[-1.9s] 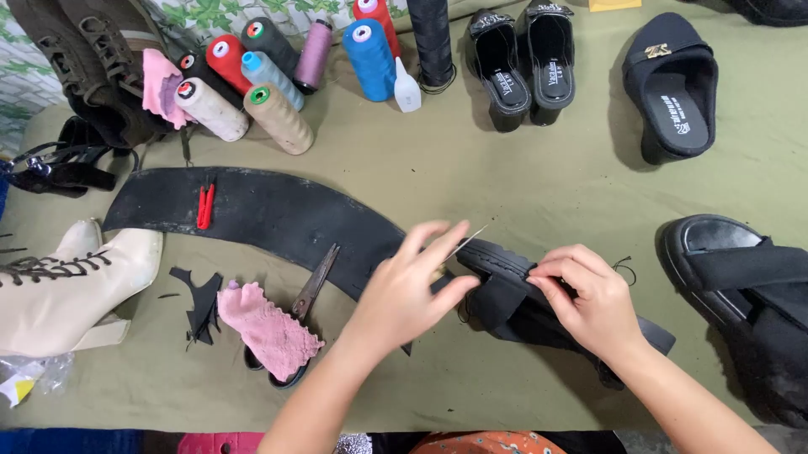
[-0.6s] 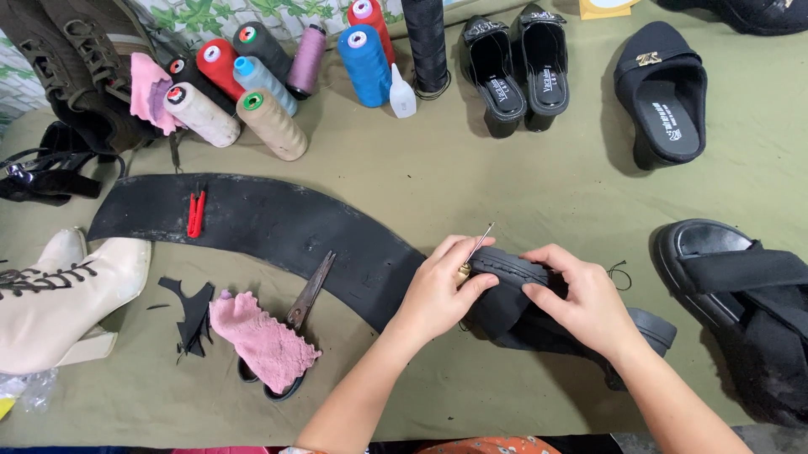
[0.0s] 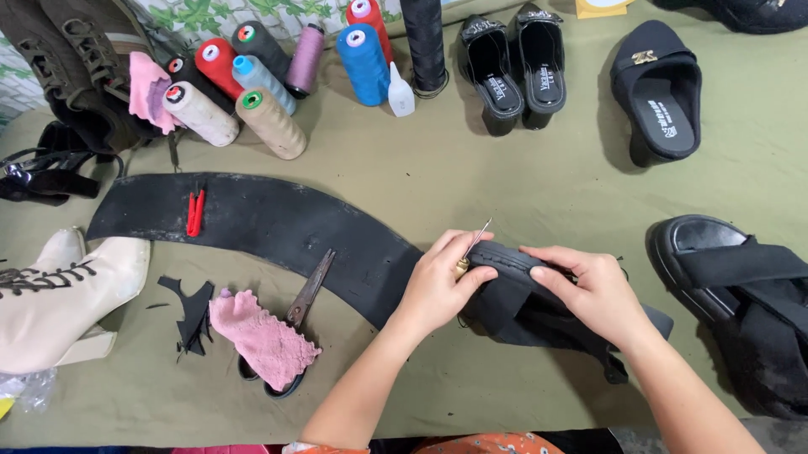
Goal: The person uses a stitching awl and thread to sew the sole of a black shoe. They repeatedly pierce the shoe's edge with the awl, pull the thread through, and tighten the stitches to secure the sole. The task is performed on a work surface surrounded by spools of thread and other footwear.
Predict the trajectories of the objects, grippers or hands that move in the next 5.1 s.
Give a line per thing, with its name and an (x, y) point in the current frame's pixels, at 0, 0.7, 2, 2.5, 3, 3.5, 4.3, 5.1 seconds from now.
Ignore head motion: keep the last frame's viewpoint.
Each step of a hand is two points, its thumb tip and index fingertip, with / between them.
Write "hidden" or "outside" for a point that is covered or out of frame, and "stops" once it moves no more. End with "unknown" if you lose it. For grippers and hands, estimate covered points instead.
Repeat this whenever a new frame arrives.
black cross-strap sandal: (549, 306) (547, 292) (537, 303) (535, 305) (539, 303) (537, 300) (530, 298) (545, 306)
wooden-handled stitching awl: (463, 262) (451, 294) (470, 284) (475, 277) (478, 273) (453, 258) (396, 259) (461, 271)
left hand: (494, 270)/(489, 235) (471, 295)/(471, 278) (472, 276)/(489, 274) (472, 275)/(490, 271) (478, 272)/(493, 269) (475, 268)/(479, 239) (413, 251)/(411, 236) (466, 267)/(491, 278)
right hand: (540, 268)/(524, 252) (534, 283)/(531, 248) (535, 278)/(532, 262) (552, 284)/(537, 282) (553, 289)/(523, 282) (557, 284)/(525, 279) (531, 297)/(520, 282) (526, 300)/(531, 292)

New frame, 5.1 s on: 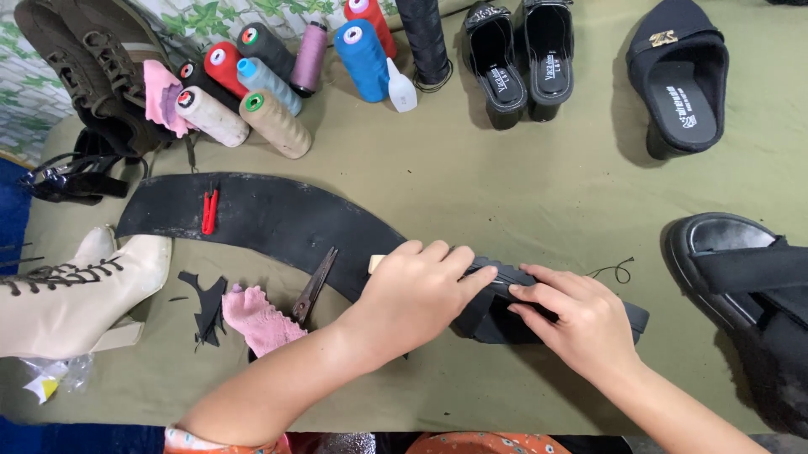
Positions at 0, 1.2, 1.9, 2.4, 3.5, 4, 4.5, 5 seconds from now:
black cross-strap sandal: (537, 309) (527, 300) (528, 256) (528, 259) (538, 269) stops
wooden-handled stitching awl: (442, 274) (459, 293) (415, 274) (451, 241) hidden (474, 235) (477, 232) (485, 228)
length of black thread: (619, 271) (619, 271) (527, 202) (543, 204) stops
left hand: (447, 269)/(473, 280) (451, 309)/(468, 276) (421, 291)/(415, 245) (488, 265)/(459, 243) (483, 236)/(499, 188) (467, 253)/(480, 222) (469, 246)/(482, 223) (472, 249)/(481, 230)
right hand: (516, 302)/(520, 294) (510, 300)/(517, 295) (528, 211)/(529, 205) (508, 239)/(534, 188) (510, 249)/(509, 210) (516, 243)/(511, 211) (519, 243)/(517, 213) (513, 239)/(529, 226)

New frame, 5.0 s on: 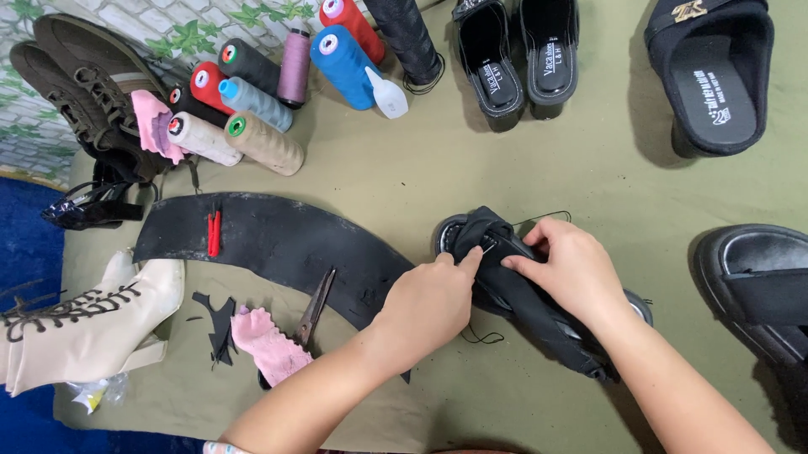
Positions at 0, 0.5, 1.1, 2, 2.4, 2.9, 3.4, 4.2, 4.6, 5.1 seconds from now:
black cross-strap sandal: (537, 296) (535, 296) (537, 299) (533, 303) (528, 320) (535, 311) stops
wooden-handled stitching awl: (477, 259) (467, 265) (477, 260) (448, 236) (419, 277) (452, 235) (429, 237) (455, 284) (451, 282) (458, 283)
left hand: (462, 285)/(474, 259) (469, 277)/(458, 271) (471, 267)/(466, 275) (468, 258)/(461, 236) (421, 289)/(437, 246) (445, 254)/(446, 234) (435, 253)/(436, 207) (435, 307)/(455, 285) (435, 303)/(452, 279) (446, 305)/(457, 283)
right hand: (512, 266)/(530, 249) (508, 270)/(532, 251) (518, 268)/(527, 248) (507, 299)/(513, 264) (445, 331)/(437, 281) (504, 315)/(490, 294) (499, 312)/(468, 279) (494, 309)/(468, 282) (495, 311)/(464, 280) (496, 311)/(472, 283)

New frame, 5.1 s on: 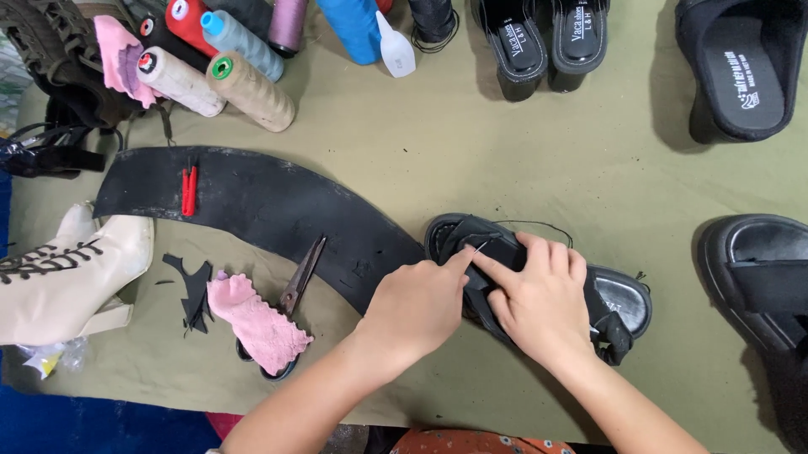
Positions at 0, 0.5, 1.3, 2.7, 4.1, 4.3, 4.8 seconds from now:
black cross-strap sandal: (537, 286) (535, 284) (539, 270) (546, 266) (555, 265) stops
wooden-handled stitching awl: (470, 256) (470, 258) (474, 254) (478, 255) (485, 245) (481, 251) (479, 255)
left hand: (457, 278)/(467, 256) (461, 275)/(460, 267) (448, 298)/(469, 248) (478, 286)/(475, 249) (487, 271)/(484, 240) (471, 268)/(494, 231) (474, 271)/(490, 232)
right hand: (503, 287)/(478, 257) (506, 253)/(515, 242) (536, 245)/(517, 234) (540, 250)/(518, 228) (545, 253)/(528, 226) stops

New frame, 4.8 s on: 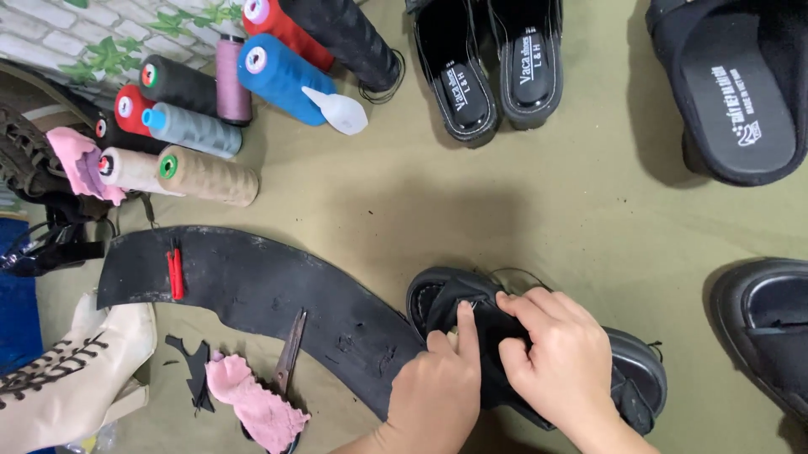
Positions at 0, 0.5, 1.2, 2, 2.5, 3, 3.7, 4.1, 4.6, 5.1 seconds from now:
black cross-strap sandal: (534, 353) (532, 353) (502, 419) (525, 368) (535, 357) (537, 358) (539, 354) (533, 410) (512, 427) (505, 425)
wooden-handled stitching awl: (454, 334) (453, 334) (456, 338) (460, 342) (468, 326) (473, 320) (478, 322) (454, 376) (448, 395) (446, 392)
length of black thread: (518, 270) (518, 270) (518, 270) (518, 270) (518, 270) (518, 270) (518, 270) (518, 270) (605, 356) (535, 231)
left hand: (452, 351)/(463, 307) (469, 344)/(458, 311) (451, 413)/(443, 393) (464, 360)/(438, 370) (472, 344)/(447, 351) (478, 336)/(453, 344) (486, 338)/(458, 340) (461, 395)/(440, 392) (454, 412)/(430, 406) (454, 409)/(430, 407)
right hand: (526, 339)/(501, 305) (527, 346)/(500, 304) outside/(485, 410) (505, 332)/(510, 314) (512, 323)/(518, 313) (514, 321)/(520, 311) (514, 324)/(525, 314) (558, 328)/(509, 273) (522, 351)/(529, 364) (543, 218)/(539, 253)

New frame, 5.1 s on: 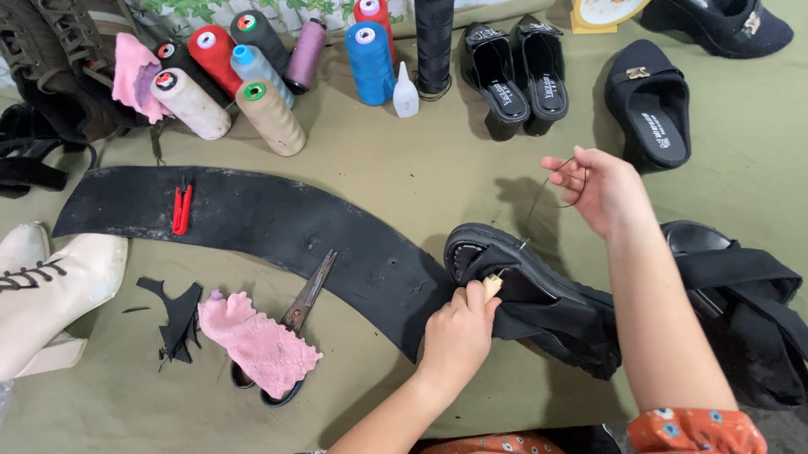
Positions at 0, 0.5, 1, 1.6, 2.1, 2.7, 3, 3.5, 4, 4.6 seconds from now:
black cross-strap sandal: (540, 300) (538, 294) (538, 294) (539, 296) (544, 298) (546, 295) (545, 295) (546, 296) (543, 295) (544, 280)
length of black thread: (553, 180) (555, 213) (576, 233) (551, 208) (540, 213) (527, 240) (528, 242) (525, 247) (524, 248) (529, 232)
left hand: (496, 300)/(476, 299) (497, 294)/(477, 296) (498, 296)/(475, 297) (499, 295)/(477, 296) (497, 299)/(478, 298) (499, 297)/(480, 294) (499, 297)/(480, 293) (499, 299)/(478, 297) (493, 300)/(477, 304) (501, 279)/(505, 289)
right hand: (576, 153)/(575, 171) (554, 174)/(569, 198) (594, 227)/(589, 237) (558, 181)/(548, 185) (544, 187)/(533, 199) (539, 233)/(526, 239) (537, 240)/(551, 232) (542, 247)/(532, 231) (537, 248)/(545, 255) (549, 233)/(548, 234)

